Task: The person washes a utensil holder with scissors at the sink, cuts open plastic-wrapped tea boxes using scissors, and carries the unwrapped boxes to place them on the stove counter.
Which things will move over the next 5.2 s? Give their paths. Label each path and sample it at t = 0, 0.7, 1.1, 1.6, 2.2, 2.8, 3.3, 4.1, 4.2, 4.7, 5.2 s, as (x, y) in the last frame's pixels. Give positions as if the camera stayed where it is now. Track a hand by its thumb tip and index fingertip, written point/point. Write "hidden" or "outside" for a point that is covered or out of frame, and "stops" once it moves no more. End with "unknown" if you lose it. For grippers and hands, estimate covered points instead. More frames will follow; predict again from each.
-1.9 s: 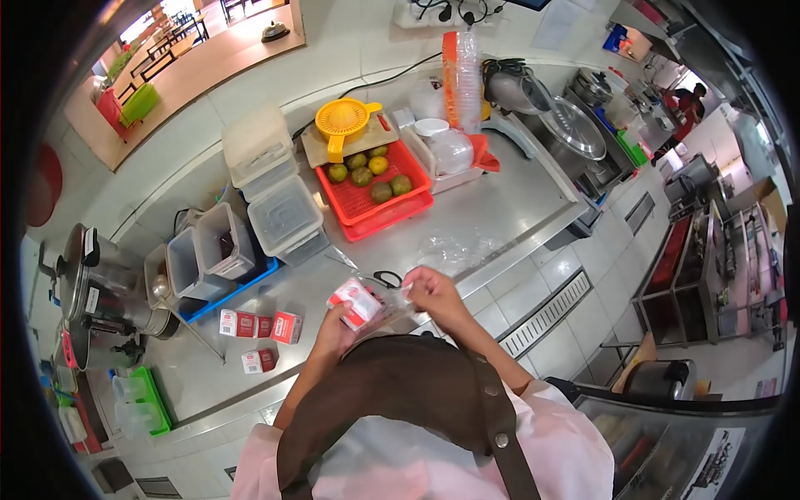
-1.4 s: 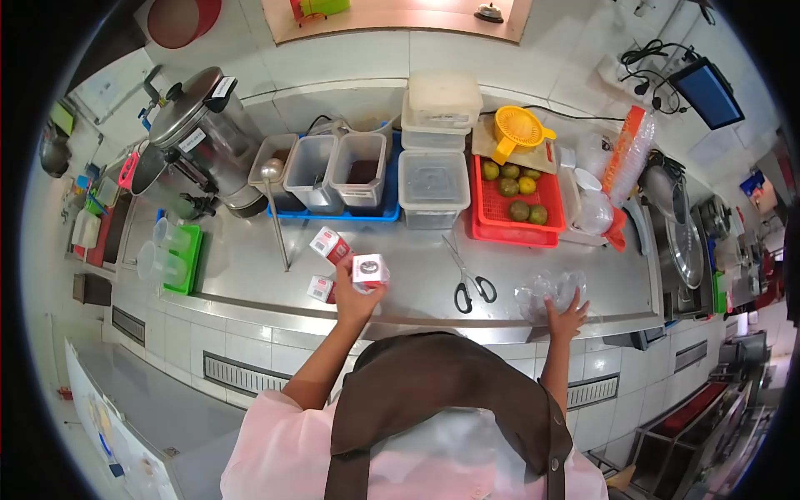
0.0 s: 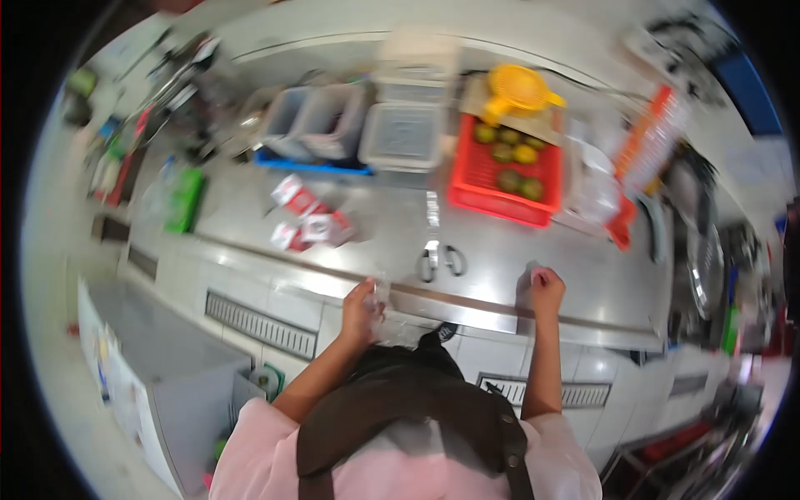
clear plastic wrap: (378, 300) (182, 358) (164, 355) (197, 241) (211, 242) hidden hidden hidden hidden hidden hidden
left hand: (367, 279)/(372, 292) (185, 360)/(181, 359) (160, 353)/(156, 355) (179, 347)/(181, 350) (171, 343)/(173, 344) (191, 354)/(193, 355) (184, 344)/(187, 345) (264, 340)/(273, 335) (265, 331)/(272, 325) (317, 439)/(323, 433) (415, 438)/(423, 430)
right hand: (533, 275)/(533, 270) (177, 349)/(179, 354) (166, 352)/(167, 350) (195, 242)/(200, 240) (210, 240)/(215, 231) (195, 241)/(195, 228) (192, 290)/(204, 288) (189, 428)/(195, 431) (206, 446)/(214, 449) outside (421, 496)/(432, 494)

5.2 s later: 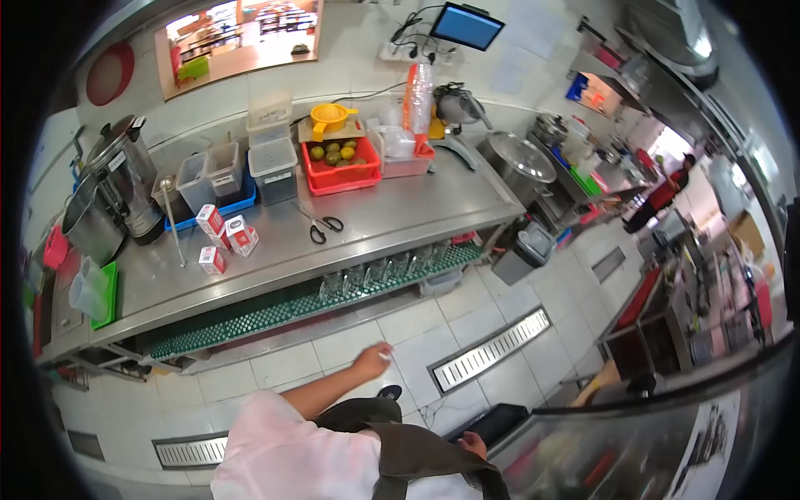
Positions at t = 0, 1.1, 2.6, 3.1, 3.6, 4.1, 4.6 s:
pair of red and white tea boxes: (212, 224) (212, 224) (214, 219) (209, 222) (205, 198) (213, 221) (275, 207)
bunch of red and white tea boxes: (241, 235) (241, 235) (241, 241) (248, 234) (221, 248) (234, 277) (269, 270)
left hand: (392, 361)/(392, 350) (206, 281)/(179, 290) (214, 207)/(202, 203) (211, 209)/(195, 208) (195, 202)/(192, 193) (195, 231)/(199, 220) (254, 205)/(263, 197)
right hand: (459, 436)/(466, 430) (300, 235)/(312, 211) (234, 228)/(223, 215) (231, 226)/(234, 213) (199, 233)/(198, 240) (212, 226)/(211, 213) (295, 212)/(291, 219)

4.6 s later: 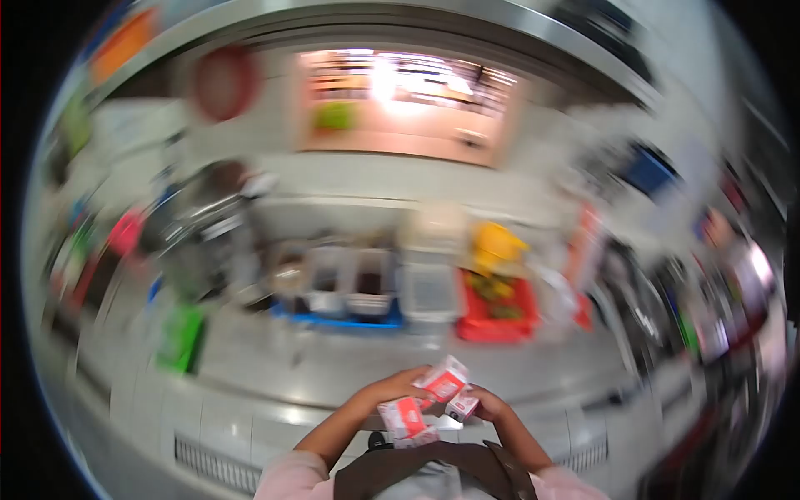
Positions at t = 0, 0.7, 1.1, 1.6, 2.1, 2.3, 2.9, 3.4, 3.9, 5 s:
pair of red and white tea boxes: (444, 380) (665, 466) (713, 429) (736, 404) (749, 370) (755, 367) (754, 352) (762, 353) (766, 347) (762, 333)
bunch of red and white tea boxes: (405, 420) (648, 466) (696, 428) (728, 402) (743, 378) (748, 376) (761, 368) (762, 365) (764, 359) (765, 338)
left hand: (432, 397)/(439, 377) (660, 469)/(662, 463) (711, 428)/(712, 428) (735, 403)/(735, 402) (749, 373)/(748, 369) (755, 369)/(754, 366) (754, 354)/(753, 351) (762, 354)/(762, 353) (766, 347)/(765, 346) (763, 332)/(762, 332)
right hand: (463, 389)/(453, 391) (653, 479)/(639, 473) (702, 429)/(692, 429) (732, 402)/(724, 402) (746, 378)/(741, 379) (750, 375)/(746, 375) (762, 367)/(760, 366) (763, 364)/(762, 363) (765, 359)/(764, 358) (766, 338)/(765, 336)

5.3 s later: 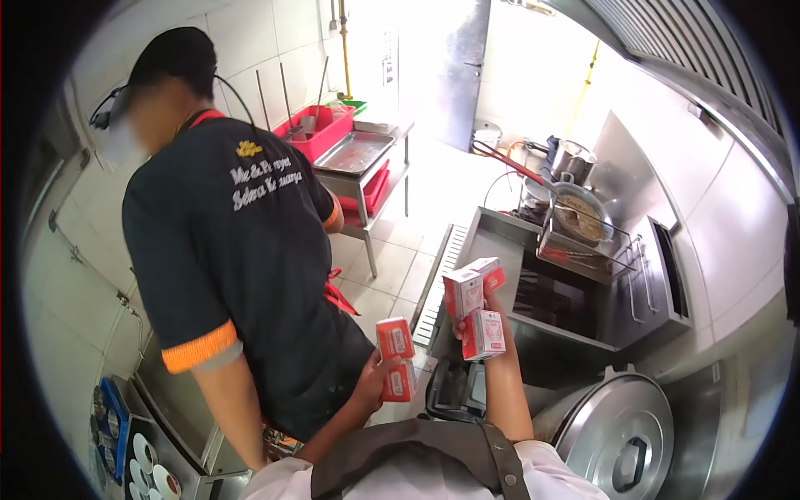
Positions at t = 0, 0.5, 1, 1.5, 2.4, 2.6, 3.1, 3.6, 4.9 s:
pair of red and white tea boxes: (396, 359) (373, 333) (373, 218) (417, 144) (509, 137) (529, 143) (542, 153) stops
bunch of red and white tea boxes: (475, 306) (452, 264) (416, 240) (439, 167) (516, 133) (526, 152) (534, 159) (534, 156) (537, 147)
left hand: (395, 358)/(395, 347) (372, 330)/(373, 323) (373, 213)/(371, 215) (418, 141)/(419, 141) (510, 134)/(508, 136) (528, 139)/(528, 140) (538, 148)/(543, 149) (530, 144)/(541, 145) (529, 146)/(542, 148)
right hand: (491, 283)/(459, 286) (463, 242)/(434, 250) (426, 227)/(405, 237) (446, 162)/(432, 167) (522, 132)/(516, 133) (532, 151)/(528, 152) (541, 163)/(538, 163) (542, 160)/(538, 160) (536, 145)/(542, 149)

